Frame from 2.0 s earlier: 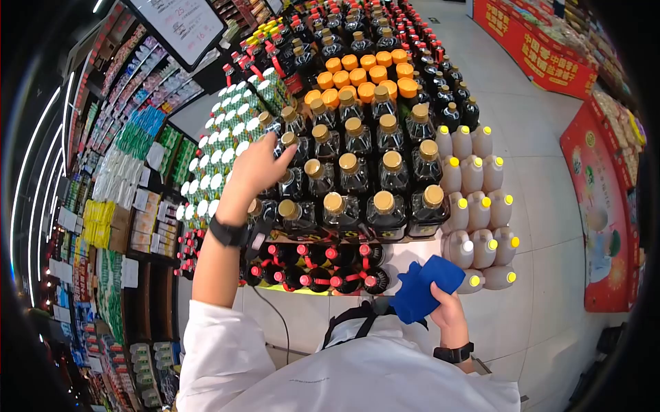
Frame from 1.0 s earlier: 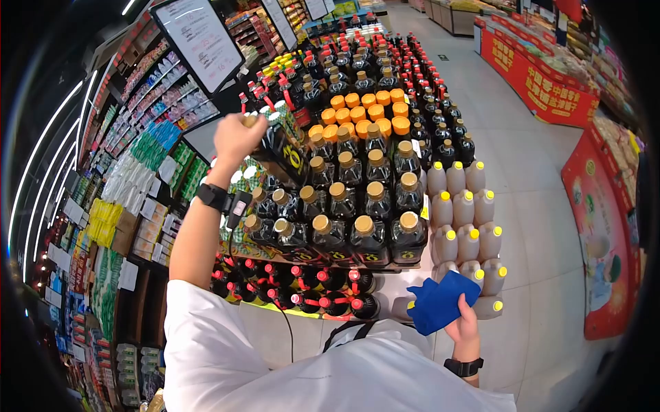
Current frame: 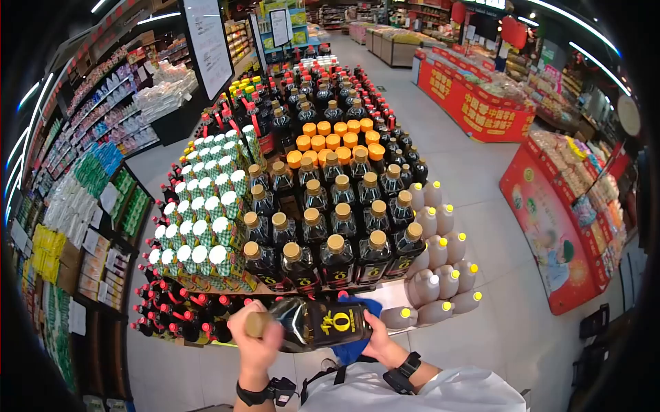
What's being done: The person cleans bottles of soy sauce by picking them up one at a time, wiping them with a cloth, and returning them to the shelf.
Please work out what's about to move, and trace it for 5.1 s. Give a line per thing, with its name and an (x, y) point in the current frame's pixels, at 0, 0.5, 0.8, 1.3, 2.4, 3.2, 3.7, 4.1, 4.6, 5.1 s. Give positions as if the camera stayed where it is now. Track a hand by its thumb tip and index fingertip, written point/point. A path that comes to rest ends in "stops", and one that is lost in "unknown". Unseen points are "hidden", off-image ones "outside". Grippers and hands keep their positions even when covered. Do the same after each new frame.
blue cloth: (356, 335) (335, 371) (349, 323) (261, 348) (310, 384) (255, 380) (356, 321) (401, 340) (402, 315) (378, 316)
gold-capped soy sauce bottle: (315, 323) (290, 335) (275, 342) (269, 344) (268, 352) (304, 383) (312, 340) (362, 327) (369, 335) (357, 282)
left hand: (284, 324)/(255, 311) (310, 362)/(297, 328) (282, 363)/(283, 332) (291, 374)/(265, 343) (285, 387)/(245, 346) (300, 405)/(295, 360) (336, 373)/(292, 337) (387, 358)/(353, 320) (360, 331)/(352, 336) (310, 255)/(289, 277)
right hand: (364, 312)/(338, 312) (333, 343)/(323, 342) (322, 352)/(329, 328) (240, 360)/(251, 317) (305, 351)/(292, 355) (266, 405)/(260, 368) (356, 321)/(340, 308) (395, 317)/(364, 330) (402, 317)/(379, 324) (377, 319)/(370, 310)

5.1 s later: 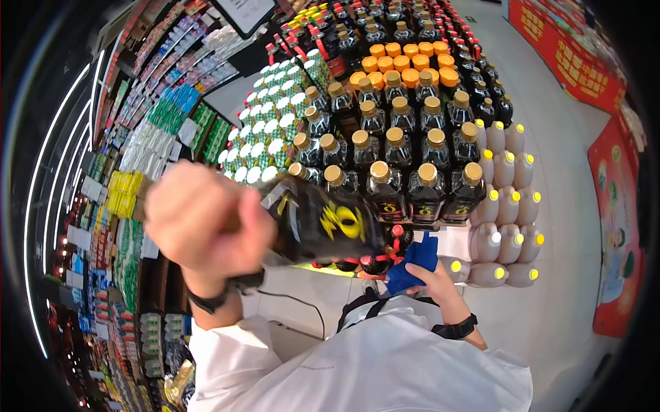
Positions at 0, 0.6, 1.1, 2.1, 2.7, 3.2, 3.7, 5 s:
blue cloth: (414, 264) (430, 289) (425, 300) (438, 280) (465, 278) (445, 282) (415, 284) (401, 276)
gold-capped soy sauce bottle: (315, 221) (302, 83) (330, 105) hidden hidden hidden hidden hidden
left hand: (253, 181)/(236, 203) (298, 30)/(281, 44) (336, 61)/(321, 68) (356, 188)/(356, 183) (281, 352)/(297, 345) (229, 335)/(241, 328) (155, 274)/(160, 262) (135, 262)/(128, 255)
right hand: (409, 267)/(408, 255) (432, 287)/(438, 278) (434, 306)/(433, 292) (458, 276)/(442, 264) (469, 270)/(466, 265) (457, 272)/(450, 270) (427, 274)/(423, 271) (417, 270)/(409, 265)

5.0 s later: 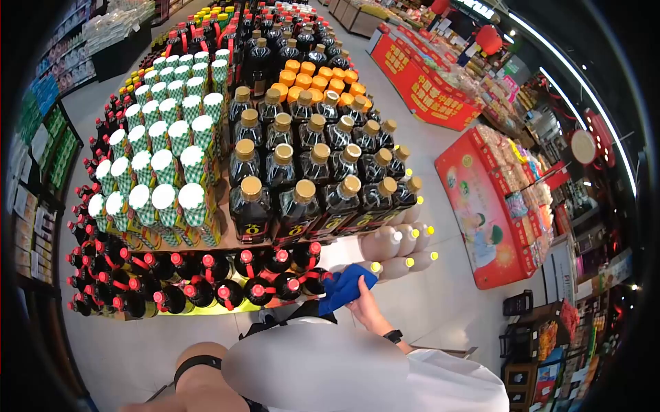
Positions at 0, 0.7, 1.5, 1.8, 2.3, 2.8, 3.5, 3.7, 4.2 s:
blue cloth: (345, 287) (368, 279) (397, 264) (416, 250) (388, 259) (415, 303) (428, 246) (416, 290) (394, 281)
gold-capped soy sauce bottle: (282, 170) (282, 170) (292, 157) (347, 122) (424, 222) (413, 263) (372, 278) (374, 294) (357, 313)
right hand: (363, 276)/(346, 276) (381, 275)/(363, 269) (407, 255)/(392, 251) (425, 242)/(403, 239) (406, 228)/(374, 228) (420, 253)/(392, 256) (442, 282)/(426, 247) (431, 301)/(404, 250) (398, 293)/(370, 252)

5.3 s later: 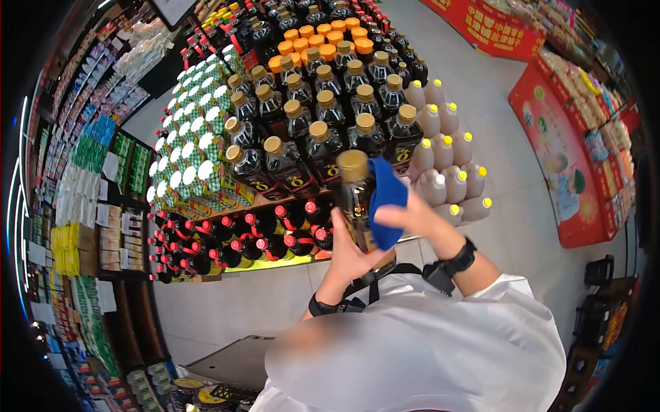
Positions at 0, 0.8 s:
blue cloth: (387, 202) (430, 231)
gold-capped soy sauce bottle: (363, 216) (401, 236)
left hand: (387, 242)/(346, 201) (410, 248)/(392, 221)
right hand: (371, 224)/(362, 180) (432, 210)/(409, 216)

